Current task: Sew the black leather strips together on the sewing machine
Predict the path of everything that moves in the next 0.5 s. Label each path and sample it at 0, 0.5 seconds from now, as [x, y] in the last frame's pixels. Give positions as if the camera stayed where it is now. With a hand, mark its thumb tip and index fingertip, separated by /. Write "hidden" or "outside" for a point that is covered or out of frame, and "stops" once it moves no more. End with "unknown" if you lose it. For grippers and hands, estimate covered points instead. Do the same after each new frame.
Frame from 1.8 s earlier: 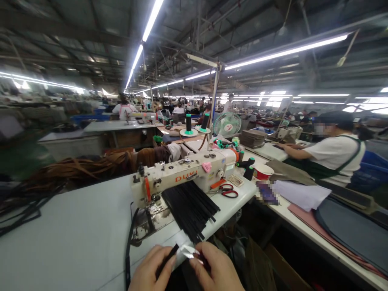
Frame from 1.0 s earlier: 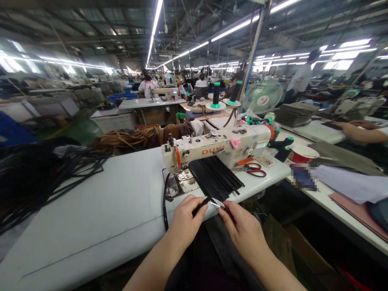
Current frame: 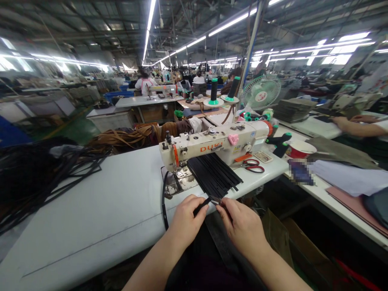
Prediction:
left hand: [207, 203]/[210, 204] [213, 208]/[215, 212]
right hand: [221, 205]/[221, 206] [227, 203]/[228, 212]

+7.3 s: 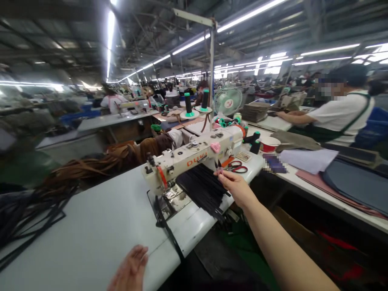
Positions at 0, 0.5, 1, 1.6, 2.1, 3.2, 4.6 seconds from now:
pink thread snips: [219, 167] [206, 163] stops
long black leather strap: [167, 228] [167, 228] [150, 237] [161, 227] stops
pile of black leather strips: [203, 188] [203, 188] [204, 183] [204, 186] [205, 186] [207, 182] [203, 186]
right hand: [218, 175]/[215, 174] [211, 170]/[213, 170] [198, 197]/[196, 194] [194, 178]/[194, 175] [197, 176]/[196, 176] [194, 190]/[191, 180] [195, 225]/[199, 229]

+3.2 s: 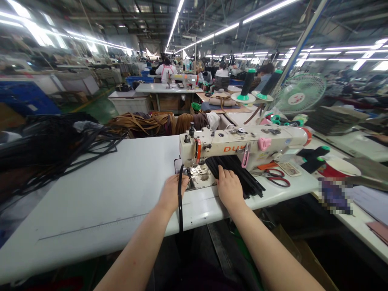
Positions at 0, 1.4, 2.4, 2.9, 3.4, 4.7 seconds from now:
black leather strip: hidden [209, 200] [207, 199] [199, 201] [196, 196] [195, 191]
black leather strip: hidden [216, 197] [214, 196] [206, 195] stops
right hand: [219, 178]/[219, 167] [214, 209]/[214, 214] [210, 211]/[208, 219] [201, 205]/[200, 201] [198, 200]/[197, 197] [198, 199]/[198, 197]

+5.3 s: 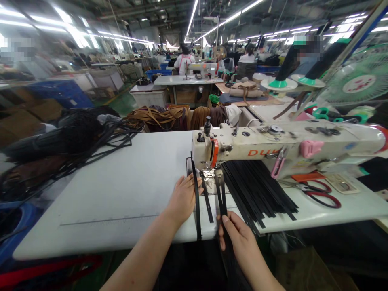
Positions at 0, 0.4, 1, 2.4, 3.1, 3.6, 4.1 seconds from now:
black leather strip: [206, 198] [205, 190] [203, 178] hidden hidden hidden hidden
black leather strip: [219, 203] [220, 205] [219, 204] [209, 203] stops
black leather strip: [224, 203] [228, 206] [228, 206] [217, 202] [216, 200] [218, 203] [221, 205]
left hand: [199, 188]/[204, 180] [199, 187]/[204, 180] [201, 188]/[205, 181] [200, 164]/[199, 161] [198, 163]/[199, 162] [197, 175]/[201, 174] [199, 187]/[203, 180]
right hand: [221, 213]/[218, 221] [221, 218]/[221, 220] [221, 217]/[219, 215] [211, 211]/[210, 206] [212, 209]/[209, 205] [212, 211]/[211, 205] [219, 211]/[219, 226]

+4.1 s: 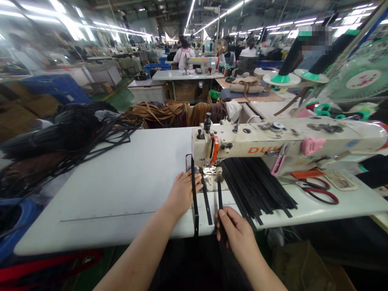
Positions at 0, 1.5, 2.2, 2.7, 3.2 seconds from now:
black leather strip: [206, 200] [202, 174] hidden hidden hidden
black leather strip: [220, 201] [218, 202] [209, 202] stops
right hand: [218, 208]/[218, 222] [217, 210]/[214, 208] [212, 211]/[209, 200] stops

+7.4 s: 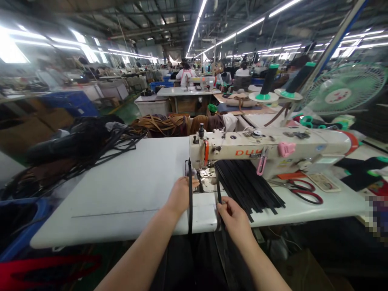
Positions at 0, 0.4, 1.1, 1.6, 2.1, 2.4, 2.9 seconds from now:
black leather strip: [219, 197] [219, 196] [219, 197] [218, 197] [204, 199] stops
left hand: [195, 188]/[202, 184] [193, 186]/[202, 180] [193, 183]/[201, 176] [192, 168]/[196, 166] [200, 167]/[199, 162] [198, 166]/[198, 163] [198, 162]/[198, 162]
right hand: [219, 202]/[217, 201] [219, 201]/[217, 202] [218, 201]/[218, 202] [218, 203]/[217, 200] [207, 207]/[204, 197] [206, 203]/[202, 195] [206, 203]/[203, 194]

